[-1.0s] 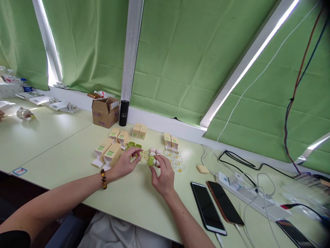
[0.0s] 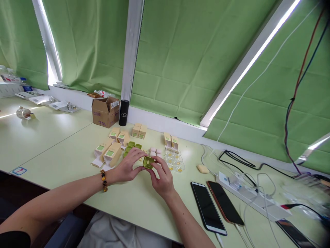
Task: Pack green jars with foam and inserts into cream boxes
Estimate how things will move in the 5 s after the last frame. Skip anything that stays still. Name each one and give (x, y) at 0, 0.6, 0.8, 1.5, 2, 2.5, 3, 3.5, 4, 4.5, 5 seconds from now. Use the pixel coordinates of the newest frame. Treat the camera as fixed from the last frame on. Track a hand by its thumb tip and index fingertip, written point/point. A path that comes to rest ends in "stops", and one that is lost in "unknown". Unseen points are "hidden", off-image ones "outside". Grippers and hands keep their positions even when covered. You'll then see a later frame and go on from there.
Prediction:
green jar lid with loop: (148, 163) (147, 163) (147, 163) (148, 162) (148, 163) (145, 165) (148, 162) (143, 152) stops
left hand: (144, 167)/(149, 155) (143, 166)/(150, 156) (144, 166)/(149, 156) (145, 167)/(149, 156) (145, 166)/(148, 156) (142, 158)/(141, 169) (141, 165)/(151, 157) (143, 158)/(143, 147) stops
right hand: (151, 168)/(149, 163) (151, 169)/(146, 162) (151, 168)/(147, 162) (151, 168)/(149, 160) (151, 169)/(150, 158) (148, 170)/(148, 158) (148, 166)/(149, 157) (162, 162)/(160, 156) (162, 166)/(160, 161) (163, 162)/(158, 156) (158, 165)/(161, 159)

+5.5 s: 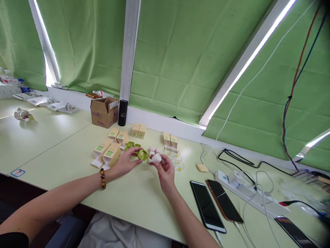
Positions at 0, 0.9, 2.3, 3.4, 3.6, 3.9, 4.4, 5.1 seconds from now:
green jar lid with loop: (143, 155) (144, 158) (145, 162) (144, 161) (144, 161) (143, 161) (144, 162) (141, 157)
white foam sponge: (156, 158) (152, 161) (150, 163) (149, 163) (148, 163) (148, 163) (148, 163) (145, 160)
left hand: (143, 160)/(142, 149) (144, 158)/(146, 153) (145, 163)/(146, 155) (146, 169)/(149, 155) (146, 168)/(148, 156) (147, 168)/(147, 155) (147, 169)/(147, 157) (144, 162)/(144, 151)
right hand: (156, 161)/(158, 156) (151, 162)/(153, 154) (149, 164)/(152, 157) (149, 163)/(150, 159) (148, 163)/(150, 159) (148, 163)/(151, 158) (148, 163)/(151, 158) (146, 168)/(149, 158)

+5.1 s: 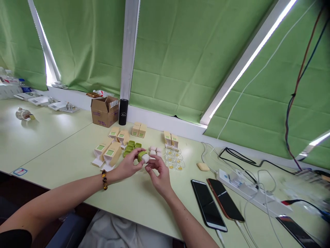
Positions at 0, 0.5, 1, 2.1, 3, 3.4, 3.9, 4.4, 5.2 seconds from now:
green jar lid with loop: (142, 156) (144, 160) (144, 160) (143, 161) (144, 159) (144, 159) (148, 164) (149, 162) (141, 153)
left hand: (144, 161)/(145, 150) (150, 163)/(153, 155) (148, 163)/(152, 154) (146, 163)/(149, 154) (148, 163)/(150, 156) (148, 163)/(150, 156) (147, 161)/(153, 158) (147, 166)/(151, 151) (143, 160)/(143, 149)
right hand: (147, 167)/(150, 157) (149, 167)/(147, 158) (147, 167)/(146, 157) (148, 167)/(145, 157) (148, 166)/(148, 154) (148, 165)/(147, 155) (149, 164)/(152, 154) (153, 161)/(155, 157) (176, 160)/(171, 158)

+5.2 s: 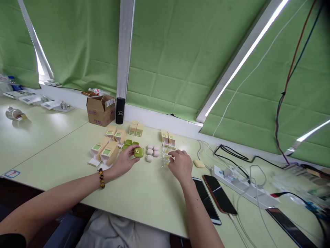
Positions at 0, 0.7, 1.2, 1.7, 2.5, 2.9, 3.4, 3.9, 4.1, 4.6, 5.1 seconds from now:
green jar lid with loop: (139, 152) (137, 149) (136, 148) (135, 147) (138, 153) (142, 156) (143, 157) (143, 158) (144, 159) (146, 157) (149, 155)
white foam sponge: hidden hidden hidden hidden (142, 155) (146, 158) (147, 160) (147, 160) hidden hidden hidden
clear plastic jar with yellow sticker: (167, 159) (152, 159) (152, 161) (153, 155) (149, 159) (149, 160) (149, 162) (148, 162) (148, 162) (150, 160) (150, 160)
left hand: (141, 158)/(140, 148) (139, 155)/(137, 145) (139, 154)/(137, 144) (139, 153)/(136, 143) (140, 155)/(141, 150) (142, 161)/(143, 151) (143, 162)/(145, 152) (143, 163)/(146, 152) (143, 164)/(145, 151) (140, 159)/(141, 150) (141, 161)/(144, 152)
right hand: (173, 158)/(168, 156) (158, 156)/(157, 159) (163, 162)/(156, 162) (163, 154)/(161, 155) (145, 164)/(149, 155) (143, 164)/(149, 155) (143, 165)/(149, 156) (143, 165)/(148, 156) (143, 165)/(148, 156) (145, 163)/(152, 154) (151, 159)/(151, 151)

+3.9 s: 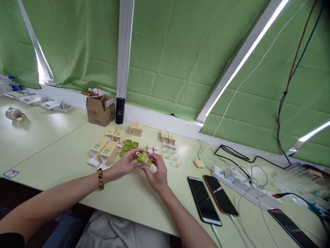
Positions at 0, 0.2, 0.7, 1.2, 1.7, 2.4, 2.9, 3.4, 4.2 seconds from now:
green jar lid with loop: (142, 158) (143, 159) (145, 157) (149, 155) (151, 155) (146, 151) (140, 156) (142, 165) (142, 167)
clear plastic jar with yellow sticker: (148, 162) (147, 162) (149, 160) (150, 160) (151, 160) (147, 157) (141, 161) (142, 170) (141, 172)
left hand: (143, 163)/(145, 152) (142, 164)/(144, 151) (140, 160)/(141, 150) (141, 162)/(143, 152) (142, 160)/(143, 151) (142, 159)/(142, 147) (144, 161)/(144, 153) (144, 172)/(147, 161) (143, 174)/(145, 165)
right hand: (142, 165)/(148, 156) (142, 165)/(148, 156) (145, 163)/(152, 154) (150, 159)/(151, 151) (160, 154)/(152, 152) (151, 161)/(151, 149) (158, 157)/(157, 152) (159, 156)/(157, 155) (165, 145)/(162, 143)

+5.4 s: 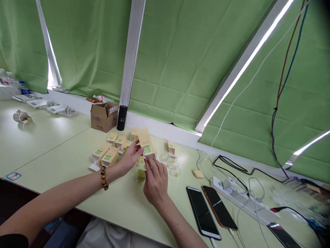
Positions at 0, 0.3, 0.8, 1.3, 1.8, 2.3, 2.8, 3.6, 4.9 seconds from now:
cream box with green label: (146, 143) (145, 144) (149, 154) (151, 169) (151, 164) (151, 156) (149, 154) stops
left hand: (145, 147)/(146, 140) (143, 149)/(141, 141) (144, 163)/(141, 146) (140, 172)/(145, 171) (142, 174)/(140, 156) (142, 167)/(149, 161) (143, 164)/(146, 155) (144, 166)/(148, 157) (143, 163)/(144, 156)
right hand: (148, 172)/(144, 159) (156, 168)/(156, 160) (152, 168)/(157, 155) (157, 172)/(156, 170) (154, 175)/(162, 162) (157, 168)/(153, 162) (154, 169)/(153, 158) (154, 166)/(154, 160) (150, 171)/(151, 161)

